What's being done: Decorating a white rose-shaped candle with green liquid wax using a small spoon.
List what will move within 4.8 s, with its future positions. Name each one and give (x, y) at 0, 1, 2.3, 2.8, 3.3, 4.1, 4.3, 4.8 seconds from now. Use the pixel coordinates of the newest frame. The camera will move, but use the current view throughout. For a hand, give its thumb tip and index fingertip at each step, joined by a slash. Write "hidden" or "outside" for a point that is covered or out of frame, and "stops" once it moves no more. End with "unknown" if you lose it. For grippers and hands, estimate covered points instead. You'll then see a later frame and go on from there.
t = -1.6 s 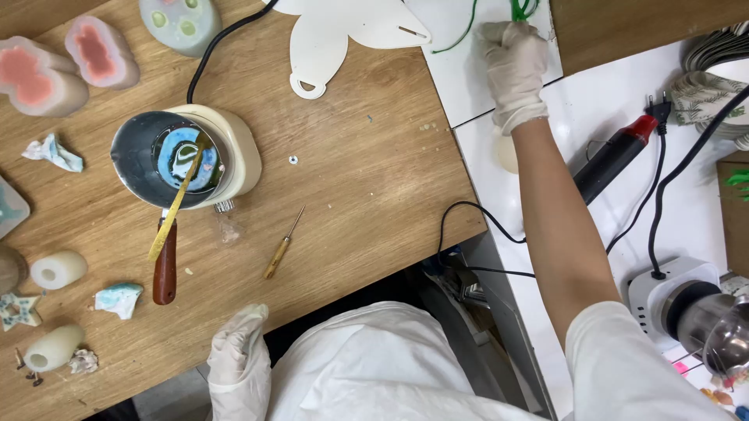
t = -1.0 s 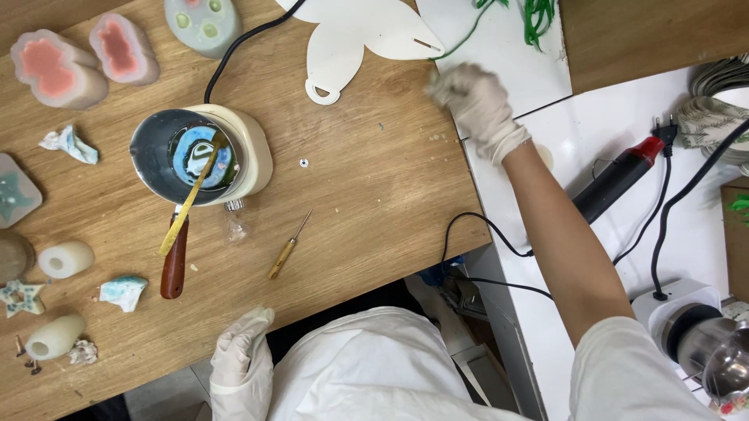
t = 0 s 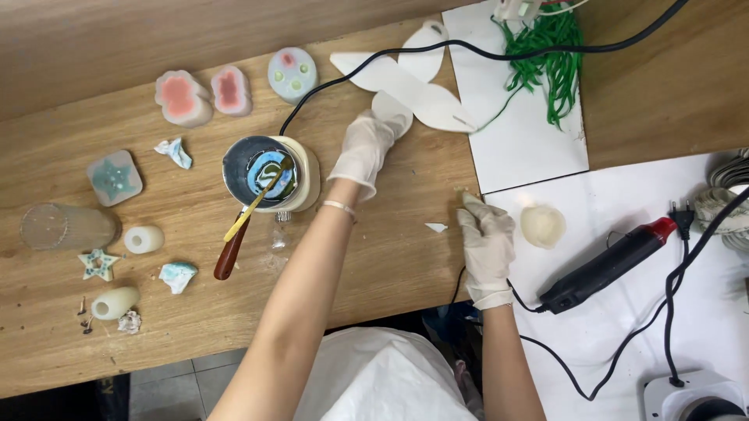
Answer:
white four-petal paper cutout: (406, 84) (428, 130) outside outside hidden hidden hidden hidden
small metal saucepan with wooden handle: (260, 174) (260, 174) (260, 174) (260, 174) (260, 174) (204, 167) (189, 179) (196, 231)
small gold spoon: (256, 201) (256, 201) (256, 201) (256, 201) (256, 201) (256, 201) (198, 205) (162, 265)
left hand: (377, 135)/(394, 117) (382, 189)/(375, 199) outside outside outside (222, 207)/(240, 219) (219, 233)/(225, 246) (225, 285)/(233, 293)
right hand: (462, 214)/(466, 198) (508, 218)/(509, 197) unknown

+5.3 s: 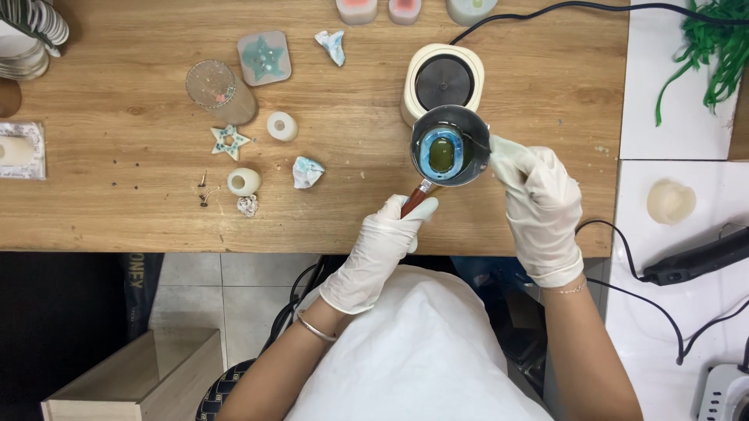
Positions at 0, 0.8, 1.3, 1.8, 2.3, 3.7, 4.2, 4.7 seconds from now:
small metal saucepan with wooden handle: (449, 147) (447, 158) (444, 157) (449, 155) (446, 150) (468, 91) (468, 83) (470, 85)
small gold spoon: (477, 143) (484, 154) (501, 169) (483, 147) (471, 149) (475, 112) (478, 95) (478, 93)
left hand: (432, 206)/(426, 219) (430, 212)/(420, 221) (425, 208)/(414, 218) (426, 203)/(419, 221) (425, 198)/(421, 214) (447, 142)/(440, 161) (454, 125)/(445, 146) (453, 133)/(445, 146)
right hand: (498, 160)/(499, 146) (510, 158)/(503, 150) (529, 160)/(512, 157) (500, 144)/(499, 143) (485, 155)/(486, 152) (479, 111)/(482, 106) (481, 92)/(483, 91) (478, 87)/(480, 82)

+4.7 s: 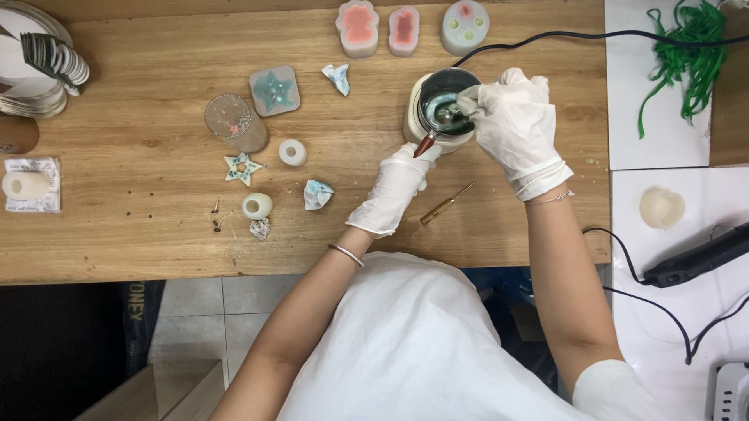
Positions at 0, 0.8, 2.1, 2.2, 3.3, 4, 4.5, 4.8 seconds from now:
small metal saucepan with wooden handle: (449, 104) (445, 100) (422, 100) (420, 101) (445, 109) (449, 105) (447, 98) (446, 99)
small gold spoon: (456, 110) (449, 98) (464, 125) (464, 125) (457, 117) (461, 116) (447, 95) (444, 95)
left hand: (438, 148)/(431, 160) (417, 150)/(413, 160) (410, 150)/(399, 183) (408, 152)/(399, 185) (435, 153)/(427, 175) (437, 150)/(428, 175) (428, 159)/(427, 168) (435, 147)/(428, 167)
right hand: (456, 105)/(458, 100) (454, 95)/(455, 95) (430, 147)/(421, 154) (427, 148)/(421, 155) (460, 109)/(467, 108) (479, 101)/(480, 115) (448, 92)/(458, 103) (452, 94)/(457, 107)

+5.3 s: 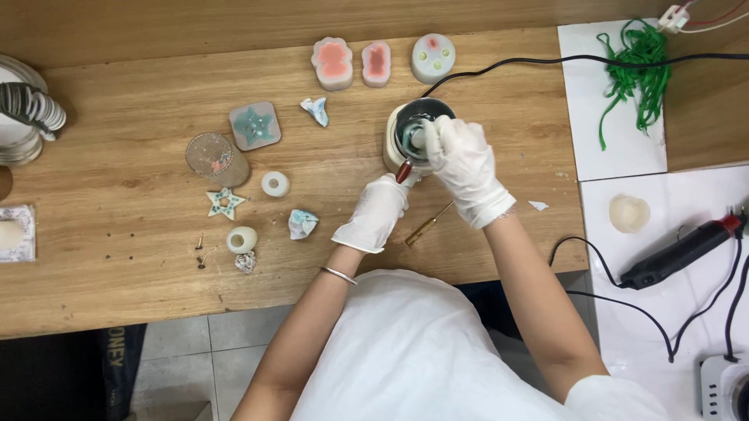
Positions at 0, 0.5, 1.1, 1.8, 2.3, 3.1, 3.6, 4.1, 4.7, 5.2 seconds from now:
small gold spoon: (421, 138) (428, 134) (431, 137) (426, 123) (423, 135) (424, 138) (434, 137) (439, 128) (435, 138) (439, 128)
right hand: (429, 125)/(439, 135) (434, 114)/(447, 125) (443, 110)/(450, 121) (439, 113)/(443, 120) (438, 123)/(442, 127) (437, 121)/(446, 125) (442, 117)/(447, 126) (448, 104)/(452, 113) (442, 116)/(450, 122) (444, 112)/(453, 120)

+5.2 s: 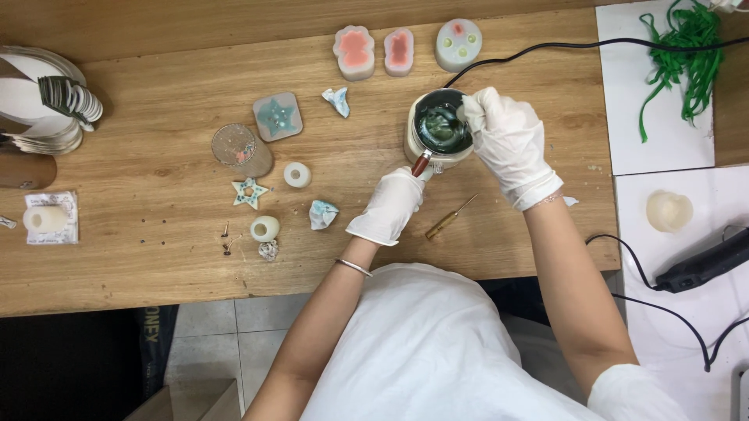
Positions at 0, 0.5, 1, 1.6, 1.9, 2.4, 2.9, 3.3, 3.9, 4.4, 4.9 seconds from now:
small gold spoon: (456, 119) (442, 118) (437, 128) (464, 132) (472, 127) (464, 135) (467, 110) (451, 133) (442, 127) (439, 128) (447, 124)
right hand: (462, 103)/(472, 110) (449, 109)/(460, 113) (449, 113)/(461, 120) (499, 100)/(479, 121) (527, 100)/(498, 114) (494, 108)/(485, 123) (526, 89)/(501, 102) (465, 130)/(466, 135) (458, 117)/(460, 122) (450, 115)/(457, 115) (452, 105)/(464, 108)

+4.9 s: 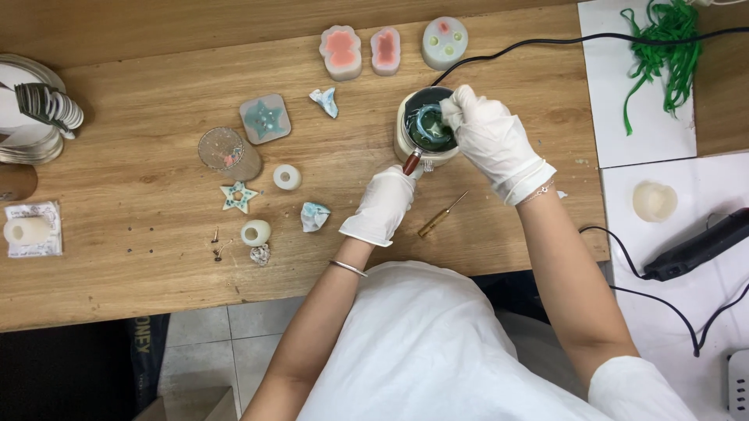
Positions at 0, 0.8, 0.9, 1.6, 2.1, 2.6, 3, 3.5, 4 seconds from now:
small gold spoon: (440, 120) (428, 127) (433, 120) (429, 134) (443, 127) (435, 122) (438, 132) (443, 121) (426, 126)
right hand: (445, 102)/(457, 104) (439, 120)/(443, 123) (441, 113)/(442, 115) (441, 129)/(440, 133) (446, 117)/(450, 120) (436, 122)/(437, 122) (440, 116)/(446, 124) (449, 115)/(445, 114) (435, 124)/(434, 131)

